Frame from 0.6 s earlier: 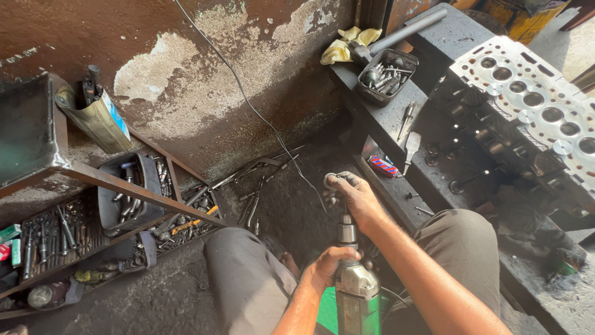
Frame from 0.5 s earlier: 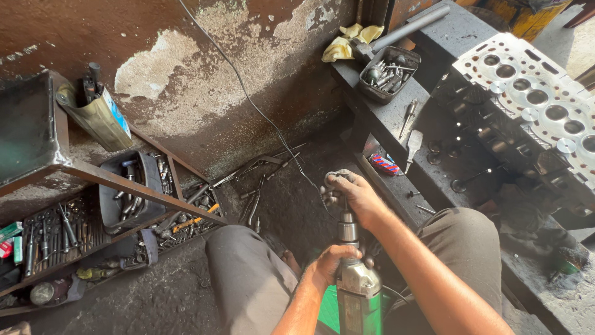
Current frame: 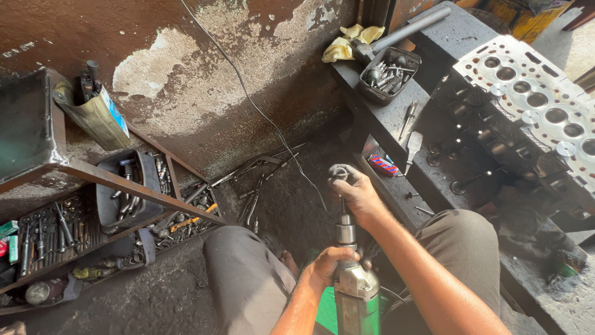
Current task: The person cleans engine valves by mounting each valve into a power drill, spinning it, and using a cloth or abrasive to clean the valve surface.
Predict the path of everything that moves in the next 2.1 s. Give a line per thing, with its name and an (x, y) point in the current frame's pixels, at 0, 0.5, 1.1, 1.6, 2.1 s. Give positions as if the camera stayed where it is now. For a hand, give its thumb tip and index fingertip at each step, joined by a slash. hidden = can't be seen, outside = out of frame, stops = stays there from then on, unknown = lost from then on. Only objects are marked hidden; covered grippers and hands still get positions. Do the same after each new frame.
right hand: (333, 184)/(332, 173) (336, 184)/(335, 170) (336, 184)/(339, 170) (335, 185)/(341, 167) (351, 175)/(341, 167)

